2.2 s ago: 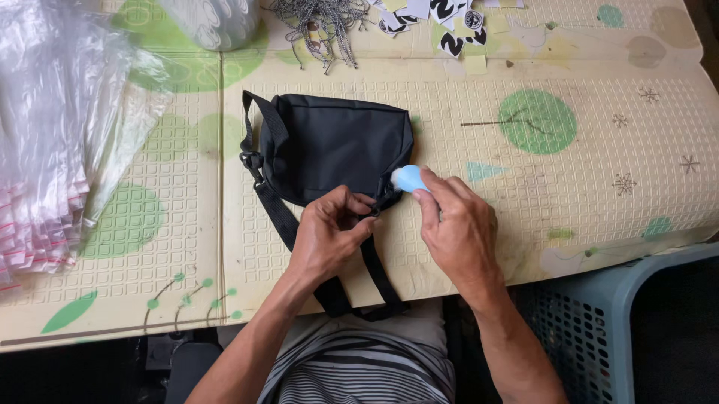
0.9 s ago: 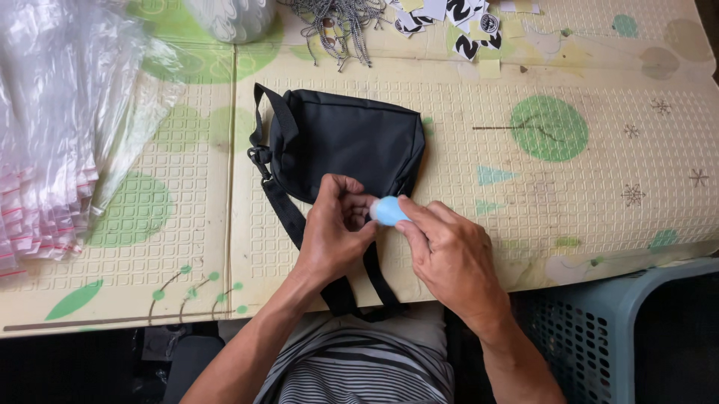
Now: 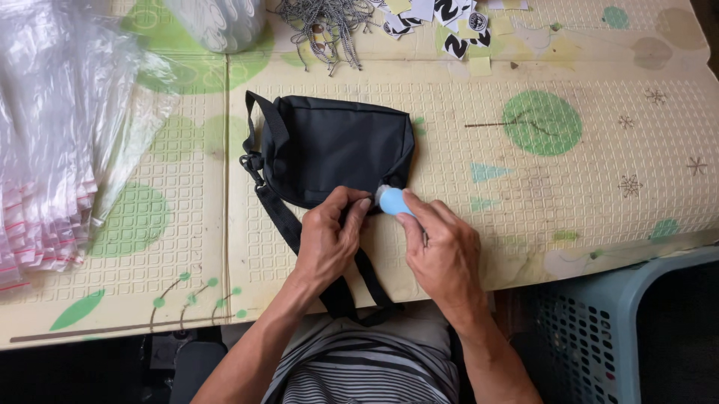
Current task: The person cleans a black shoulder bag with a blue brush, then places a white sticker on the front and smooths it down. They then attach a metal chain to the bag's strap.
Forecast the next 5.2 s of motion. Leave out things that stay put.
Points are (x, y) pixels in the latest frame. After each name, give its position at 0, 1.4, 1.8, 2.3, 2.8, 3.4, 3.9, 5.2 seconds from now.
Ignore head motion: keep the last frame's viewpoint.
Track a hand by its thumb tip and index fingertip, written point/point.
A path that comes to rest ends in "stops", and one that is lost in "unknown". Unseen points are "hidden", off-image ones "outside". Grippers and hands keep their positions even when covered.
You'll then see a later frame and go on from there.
small blue brush: (397, 203) (419, 225) (427, 212) (449, 182) (362, 203) (391, 180) (334, 196) (319, 198)
left hand: (363, 200)/(369, 199) (393, 238)/(395, 242) (394, 236)/(394, 240) (416, 266)/(404, 255) (264, 171)/(231, 148) (262, 202)/(278, 194) (307, 220)/(290, 217) (300, 228)/(286, 232)
right hand: (400, 212)/(403, 190) (422, 232)/(416, 215) (429, 221)/(430, 200) (451, 192)/(460, 169) (358, 219)/(369, 197) (374, 209)/(400, 159) (349, 208)/(335, 178) (329, 205)/(318, 184)

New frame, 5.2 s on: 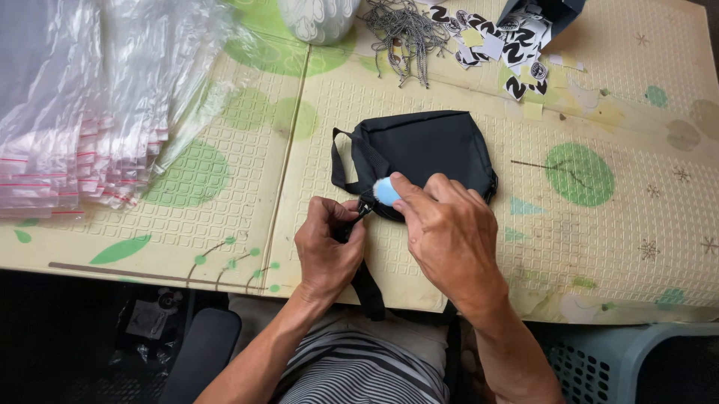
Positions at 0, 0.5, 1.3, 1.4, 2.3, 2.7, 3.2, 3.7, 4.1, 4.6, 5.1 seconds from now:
small blue brush: (390, 193) (370, 204) (374, 202) (374, 201) (364, 211) (348, 227) (368, 205) (393, 202) (358, 212) (391, 183) (377, 202)
left hand: (355, 218)/(346, 219) (354, 219)/(345, 220) (359, 216)/(344, 214) (361, 223)/(346, 215) (333, 225)/(319, 208) (327, 224)/(319, 204) (329, 226)/(341, 212) (342, 226)/(348, 213) (338, 211)/(344, 205) (331, 207)/(338, 201) (333, 192)/(336, 190)
right hand: (399, 202)/(391, 180) (379, 209)/(372, 200) (379, 211)/(377, 192) (380, 211)/(379, 191) (371, 222)/(367, 200) (353, 239)/(344, 218) (372, 217)/(373, 196) (399, 215)/(402, 192) (361, 224)/(361, 199) (395, 195)/(401, 172) (380, 212)/(382, 189)

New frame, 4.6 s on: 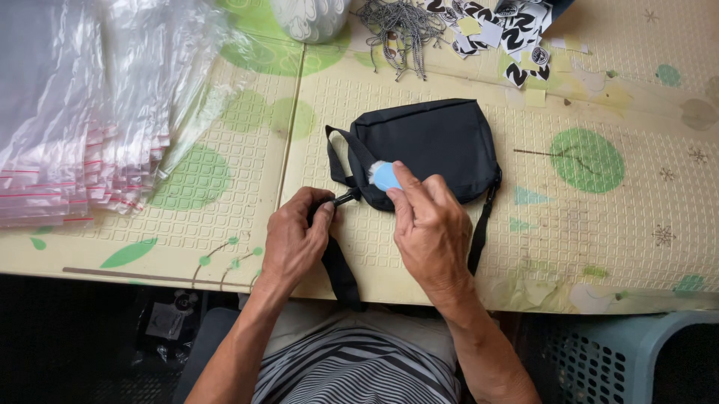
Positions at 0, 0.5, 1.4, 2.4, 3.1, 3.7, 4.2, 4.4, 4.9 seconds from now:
black shoulder bag: (422, 154) (423, 155) (426, 157) (416, 154) (411, 155) (403, 169) (408, 171) (408, 171) (414, 172)
small blue brush: (386, 177) (374, 197) (362, 200) (508, 182) (495, 109) (486, 162) (485, 162) (485, 159) (358, 146)
left hand: (329, 204)/(336, 198) (330, 189)/(333, 187) (342, 193)/(338, 187) (344, 165)/(339, 151) (364, 175)/(346, 161) (318, 137)/(310, 153) (354, 158)/(362, 144) (375, 168)/(365, 143) (368, 177)/(362, 160)
right hand: (391, 190)/(396, 166) (378, 207)/(379, 184) (366, 211)/(366, 191) (514, 194)/(527, 168) (497, 130)/(500, 108) (471, 177)/(498, 154) (469, 176)/(496, 154) (468, 175)/(492, 151) (367, 149)/(354, 135)

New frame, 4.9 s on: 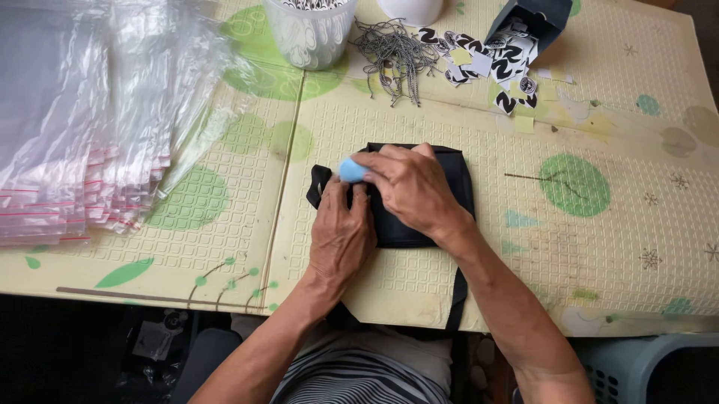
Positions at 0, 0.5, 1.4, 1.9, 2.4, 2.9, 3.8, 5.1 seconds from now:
black shoulder bag: (409, 195) (404, 197) (406, 195) (401, 194) (399, 197) (399, 197) (456, 197) (422, 191)
small blue brush: (355, 171) (360, 160) (503, 149) (501, 148) (462, 171) (457, 153) (556, 229) (385, 161)
left hand: (364, 200)/(359, 183) (365, 201)/(356, 188) (443, 164)/(442, 150) (455, 156)/(450, 156) (442, 160)/(431, 150) (438, 159)/(431, 151) (522, 218)/(536, 179) (376, 229)/(352, 175)
right hand: (364, 174)/(351, 160) (369, 159)/(361, 148) (516, 159)/(516, 138) (512, 161)/(509, 138) (476, 183)/(464, 168) (468, 161)/(458, 145) (538, 232)/(532, 245) (399, 165)/(383, 154)

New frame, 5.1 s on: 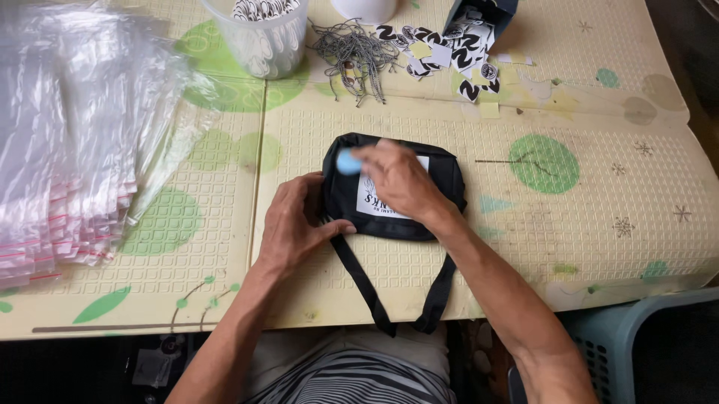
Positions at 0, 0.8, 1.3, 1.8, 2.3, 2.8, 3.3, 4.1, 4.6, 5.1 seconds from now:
small blue brush: (352, 162) (362, 217) (391, 184) (422, 157) (426, 223) (454, 198) (364, 222) (349, 153) (496, 148) (433, 270)
left hand: (352, 230)/(322, 179) (357, 238)/(331, 175) (357, 235)/(331, 174) (359, 236)/(331, 175) (360, 236)/(332, 176) (358, 235)/(330, 176) (355, 238)/(331, 176) (352, 212)/(331, 178) (353, 212)/(331, 178) (367, 225)/(331, 178)
right hand: (367, 164)/(349, 155) (376, 211)/(357, 209) (404, 189)/(389, 181) (433, 165)/(420, 151) (442, 218)/(423, 213) (469, 207)/(451, 198) (380, 228)/(363, 223) (364, 171)/(349, 151) (500, 177)/(494, 154) (459, 265)/(429, 258)

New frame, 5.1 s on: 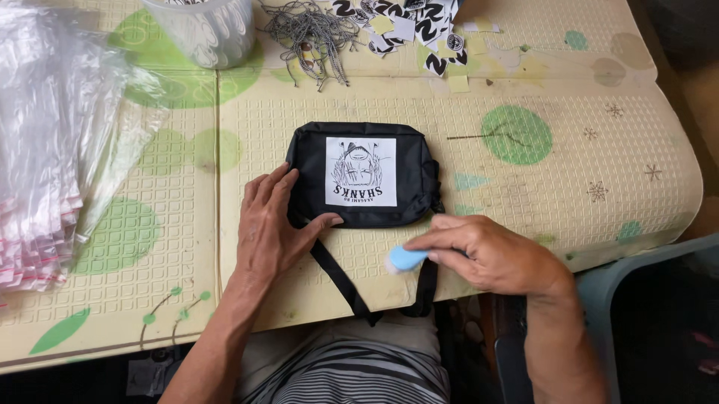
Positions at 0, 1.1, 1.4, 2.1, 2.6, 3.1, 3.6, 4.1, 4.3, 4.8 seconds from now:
black shoulder bag: (361, 175) (360, 173) (360, 172) (357, 171) (360, 170) (358, 169) (350, 164) (356, 173) stops
small blue brush: (408, 258) (481, 220) (428, 221) (495, 225) (359, 258) (427, 184) (385, 107) (388, 173) (323, 115) (340, 118)
left hand: (338, 216)/(295, 171) (323, 213)/(320, 206) (325, 186)/(300, 200) (319, 171)/(307, 184) (323, 180)/(297, 196) (326, 218)/(317, 211) (327, 217)/(318, 209) (328, 207)/(312, 178) stops
right hand: (433, 250)/(402, 246) (489, 242)/(490, 212) (445, 252)/(443, 222) (499, 252)/(497, 226) (367, 293)/(348, 281) (432, 202)/(423, 178) (390, 127)/(381, 109) (407, 180)/(386, 172) (339, 126)/(319, 112) (351, 131)/(336, 122)

